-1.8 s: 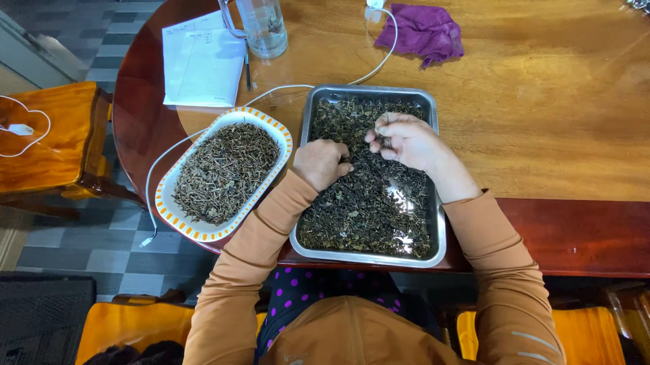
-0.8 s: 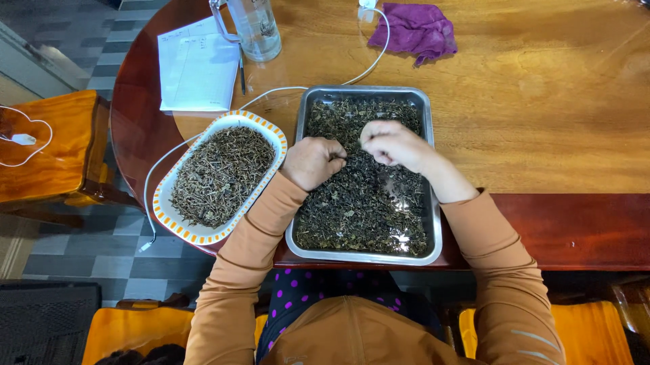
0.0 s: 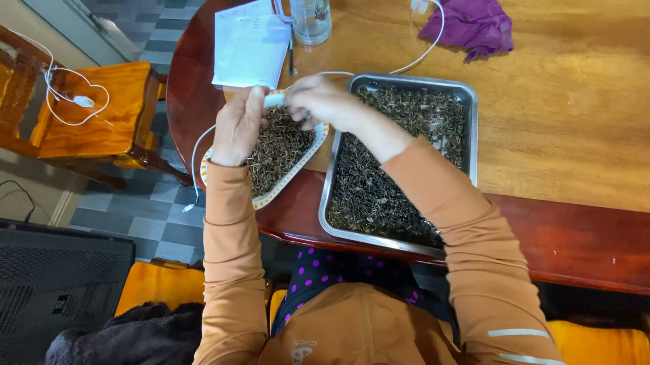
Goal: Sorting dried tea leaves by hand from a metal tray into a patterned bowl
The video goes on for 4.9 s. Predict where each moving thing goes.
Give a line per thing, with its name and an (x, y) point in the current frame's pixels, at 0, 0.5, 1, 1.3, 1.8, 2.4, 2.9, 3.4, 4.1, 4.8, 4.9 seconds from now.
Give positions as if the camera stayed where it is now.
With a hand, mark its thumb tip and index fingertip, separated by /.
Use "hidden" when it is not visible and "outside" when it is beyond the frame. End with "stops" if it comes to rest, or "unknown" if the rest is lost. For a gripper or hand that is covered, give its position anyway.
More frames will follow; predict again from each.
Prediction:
dark dried tea leaves: (384, 177) (384, 177) (399, 177) (403, 179) (399, 180) (397, 179) (392, 177) stops
left hand: (260, 86)/(271, 92) (268, 104)/(275, 95) (376, 136)/(374, 116) (378, 142)/(369, 118) (378, 140)/(369, 118) (369, 124)/(373, 122) (395, 134)/(395, 133) (396, 145)/(392, 139) (385, 106)/(384, 107) (401, 140)/(403, 135) (404, 148)/(407, 145)
right hand: (287, 100)/(286, 100) (376, 96)/(376, 95) (428, 115)/(440, 115) (404, 127)/(410, 125) (407, 222)/(427, 157) (423, 116)/(422, 107) (403, 153)/(403, 149) (403, 152)/(404, 146) (427, 123)/(431, 116) (429, 104)/(433, 104) (428, 108)/(433, 109)

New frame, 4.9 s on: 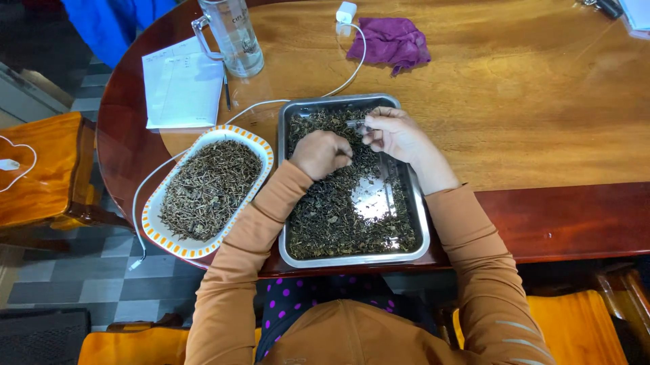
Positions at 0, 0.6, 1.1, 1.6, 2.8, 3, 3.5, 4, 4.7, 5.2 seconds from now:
left hand: (351, 160)/(353, 156) (344, 133)/(343, 136) (325, 130)/(326, 126) (342, 142)/(342, 137) (334, 152)/(336, 142) (344, 167)/(345, 161) (341, 150)/(343, 148) (336, 137)/(336, 136) (331, 129)/(330, 131) (340, 154)/(343, 147)
right hand: (363, 120)/(368, 120) (368, 128)/(362, 127) (347, 150)/(346, 145) (363, 126)/(363, 125) (350, 149)/(350, 145) (350, 149)/(354, 145) (355, 128)/(361, 132) (356, 132)/(362, 141) (362, 155)/(357, 153) (359, 141)/(357, 143)

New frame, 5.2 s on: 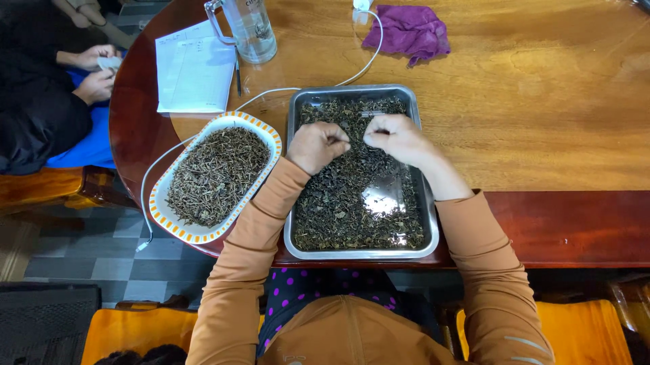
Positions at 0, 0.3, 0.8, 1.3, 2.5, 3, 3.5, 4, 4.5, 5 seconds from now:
left hand: (347, 146)/(350, 139) (344, 145)/(345, 141) (312, 114)/(307, 115) (343, 134)/(344, 133) (344, 126)/(344, 123) (339, 139)/(338, 135) (349, 157)/(347, 154) (357, 163)/(355, 160) (346, 149)/(346, 144) (349, 160)/(349, 158)
right hand: (367, 133)/(365, 135) (380, 125)/(377, 120) (385, 124)/(377, 120) (385, 120)/(378, 119) (377, 146)/(373, 146) (373, 140)/(372, 140) (370, 135)/(376, 143) (377, 122)/(376, 125) (362, 166)/(362, 163) (369, 148)/(372, 148)

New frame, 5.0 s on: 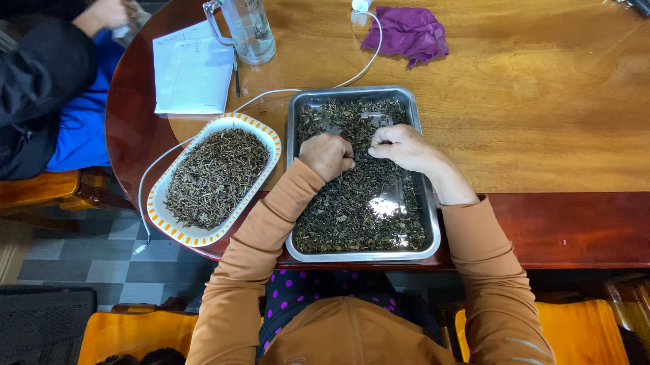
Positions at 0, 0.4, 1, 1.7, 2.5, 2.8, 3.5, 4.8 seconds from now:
left hand: (350, 162)/(350, 160) (354, 159)/(353, 160) (345, 124)/(345, 124) (347, 188)/(348, 184) (358, 184)/(361, 181) (368, 199)/(370, 194) (341, 152)/(342, 147) (351, 158)/(352, 155)
right hand: (370, 151)/(373, 151) (384, 168)/(386, 167) (377, 148)/(377, 145) (364, 178)/(361, 178) (359, 162)/(361, 166) (361, 157)/(366, 158) (356, 210)/(344, 186) (370, 167)/(370, 166)

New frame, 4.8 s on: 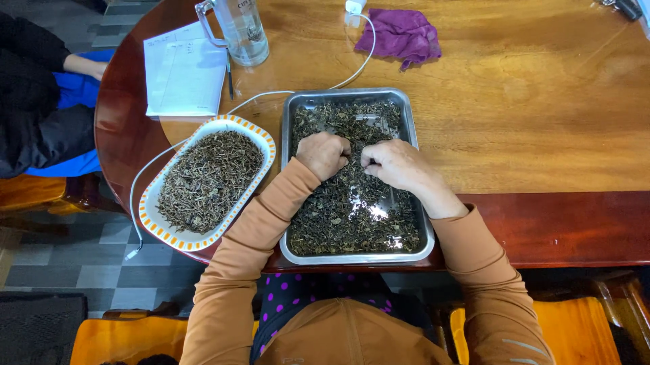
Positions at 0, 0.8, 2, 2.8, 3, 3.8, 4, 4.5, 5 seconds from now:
left hand: (347, 160)/(348, 156) (344, 155)/(345, 155) (356, 167)/(357, 159) (353, 164)/(355, 161) (354, 165)/(354, 160) (340, 134)/(345, 136) (334, 136)/(342, 133) (354, 163)/(358, 157) (337, 153)/(340, 148)
right hand: (367, 169)/(366, 168) (366, 177)/(362, 171) (376, 133)/(378, 136) (375, 155)/(374, 157) (372, 170)/(373, 173) (381, 148)/(377, 143) (381, 169)/(381, 167) (384, 150)/(383, 147) (371, 167)/(360, 172)

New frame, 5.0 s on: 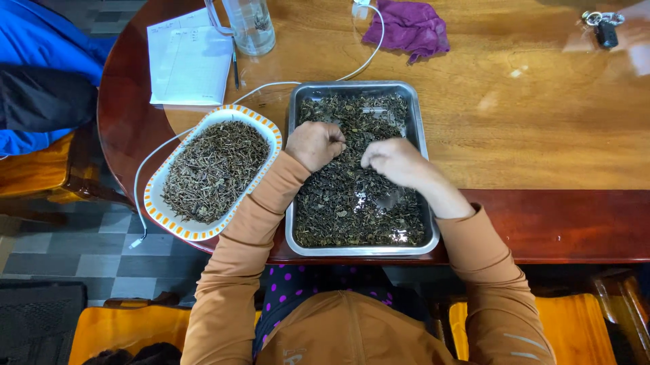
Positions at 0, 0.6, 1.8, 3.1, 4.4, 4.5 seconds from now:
left hand: (342, 146)/(345, 141) (352, 164)/(353, 159) (343, 152)/(346, 146) (343, 157)/(345, 154) (334, 125)/(337, 125) (328, 119)/(331, 118)
right hand: (376, 159)/(365, 165) (384, 145)/(380, 141) (371, 150)/(368, 149) (358, 173)/(356, 176) (378, 163)/(367, 169) (384, 144)/(372, 146)

